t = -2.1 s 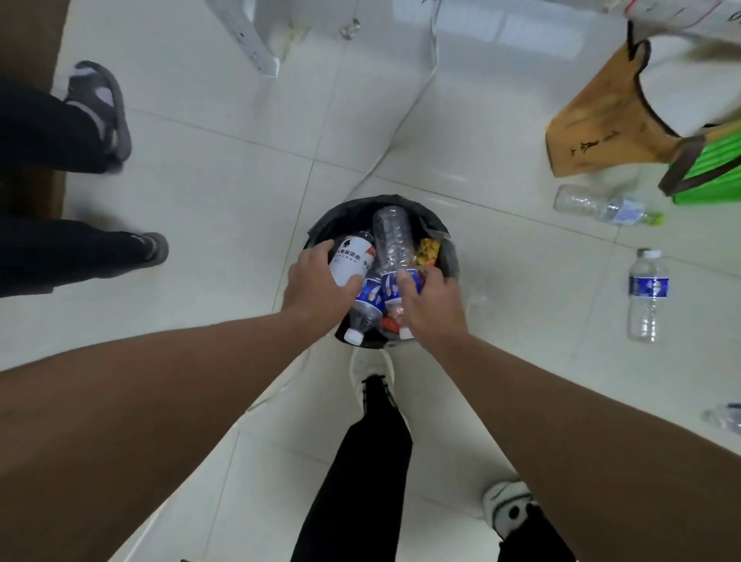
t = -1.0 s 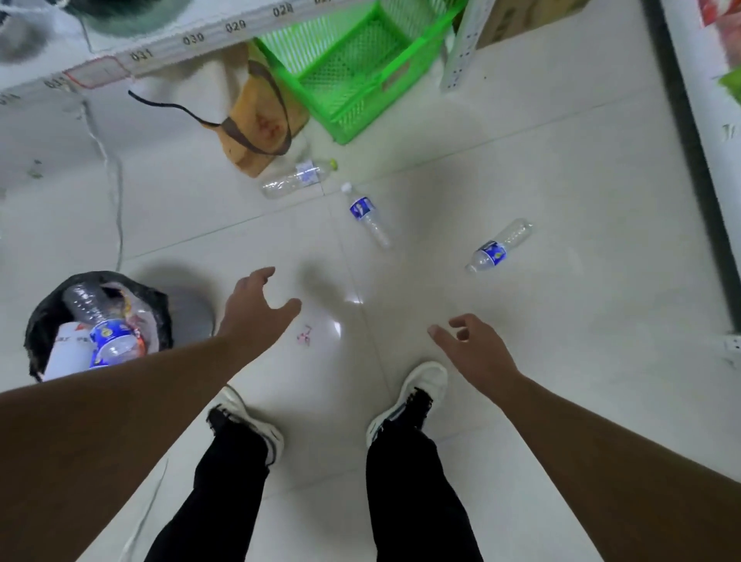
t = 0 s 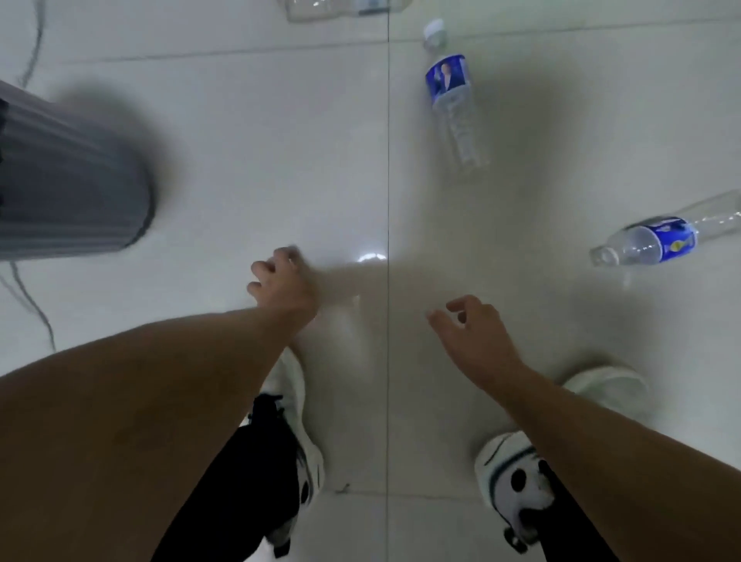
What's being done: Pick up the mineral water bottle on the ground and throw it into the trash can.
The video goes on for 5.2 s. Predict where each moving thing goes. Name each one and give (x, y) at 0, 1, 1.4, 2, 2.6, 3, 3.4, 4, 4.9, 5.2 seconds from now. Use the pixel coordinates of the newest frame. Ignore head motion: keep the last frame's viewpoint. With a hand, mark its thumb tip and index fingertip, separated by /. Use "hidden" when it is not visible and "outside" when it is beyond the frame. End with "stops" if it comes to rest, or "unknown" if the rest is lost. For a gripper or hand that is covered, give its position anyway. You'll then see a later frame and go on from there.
clear bottle with blue label and white cap: (455, 101) (455, 101) (455, 101) (455, 101) (455, 101) (455, 101) (455, 101) (454, 91) outside outside
capless clear bottle with blue label: (681, 233) (681, 233) (681, 233) (666, 226) (717, 152) (731, 104) outside (635, 130) (661, 74) (514, 202)
small pinkish snack wrapper: (291, 254) (556, 211) (562, 125) (410, 167) (333, 61) hidden hidden hidden hidden hidden
left hand: (299, 278)/(299, 259) (526, 220)/(509, 205) (528, 142)/(508, 124) (420, 178)/(409, 168) (341, 61)/(313, 54) (320, 23)/(356, 82) (530, 17)/(484, 67) (486, 102)/(443, 102) outside unknown
right hand: (433, 310)/(448, 307) outside outside (651, 203)/(654, 238) (710, 138)/outside outside outside (619, 130)/(646, 132) (668, 153)/outside (411, 355)/(536, 257)

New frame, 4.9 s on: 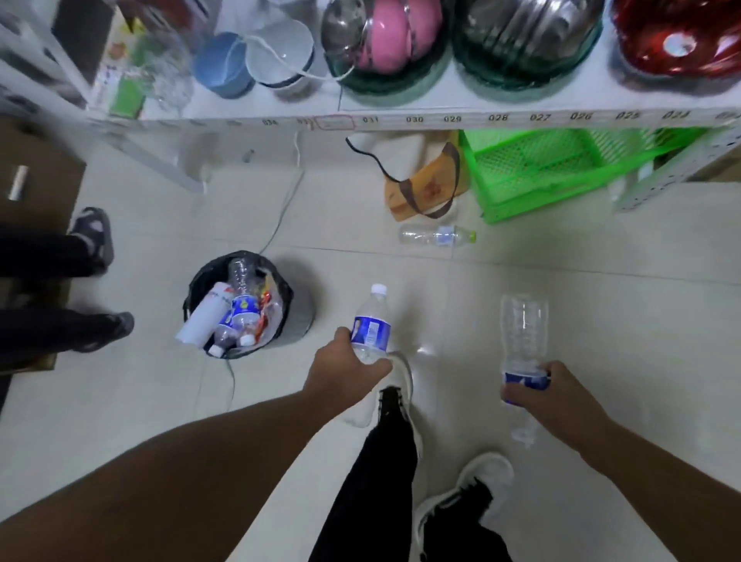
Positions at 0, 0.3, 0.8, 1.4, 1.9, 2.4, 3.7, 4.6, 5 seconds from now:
clear bottle with blue label and white cap: (369, 344) (327, 367) (201, 309) (216, 285) (208, 287) stops
capless clear bottle with blue label: (526, 363) (482, 390) (304, 317) (258, 304) stops
clear bottle with pale label and green cap: (437, 236) (437, 236) (437, 236) (437, 236) (437, 236) (437, 236) (437, 236) (435, 246) (412, 287)
left hand: (388, 362)/(360, 352) (340, 394)/(319, 381) (206, 318)/(192, 323) (220, 294)/(198, 283) (199, 307)/(182, 287) (220, 319)/(210, 290) (378, 294)/(376, 257) (409, 255)/(411, 230) (373, 304)/(375, 267)
right hand: (501, 397)/(526, 381) (458, 423)/(485, 408) (278, 341)/(306, 332) (238, 316)/(262, 322) (233, 306)/(275, 303) (300, 325)/(345, 320) (449, 326)/(492, 309) (449, 259)/(457, 238) (437, 304)/(445, 273)

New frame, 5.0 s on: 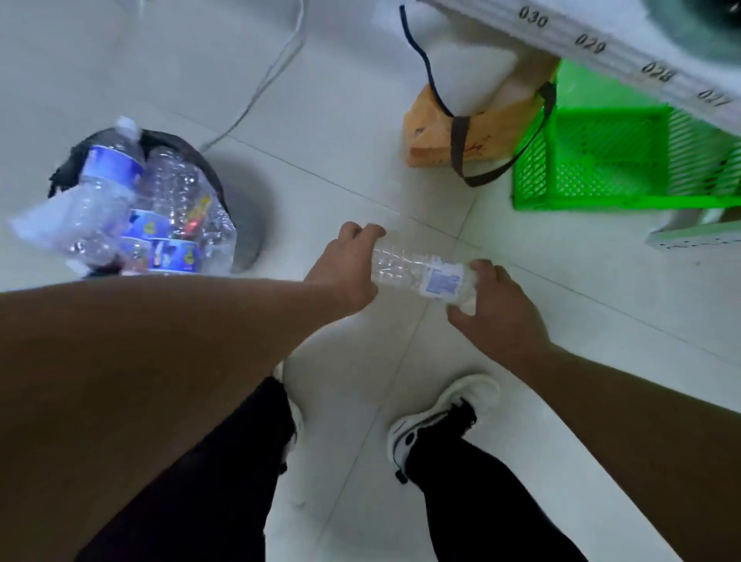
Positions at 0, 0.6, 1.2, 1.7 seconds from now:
clear bottle with pale label and green cap: (423, 276) (147, 261) (128, 199) (94, 177)
left hand: (364, 284)/(380, 232) (70, 280)/(80, 201) (13, 199)/outside (40, 172)/(36, 118)
right hand: (449, 311)/(471, 271) (177, 311)/(194, 259) (100, 247)/(179, 255) (66, 233)/(159, 255)

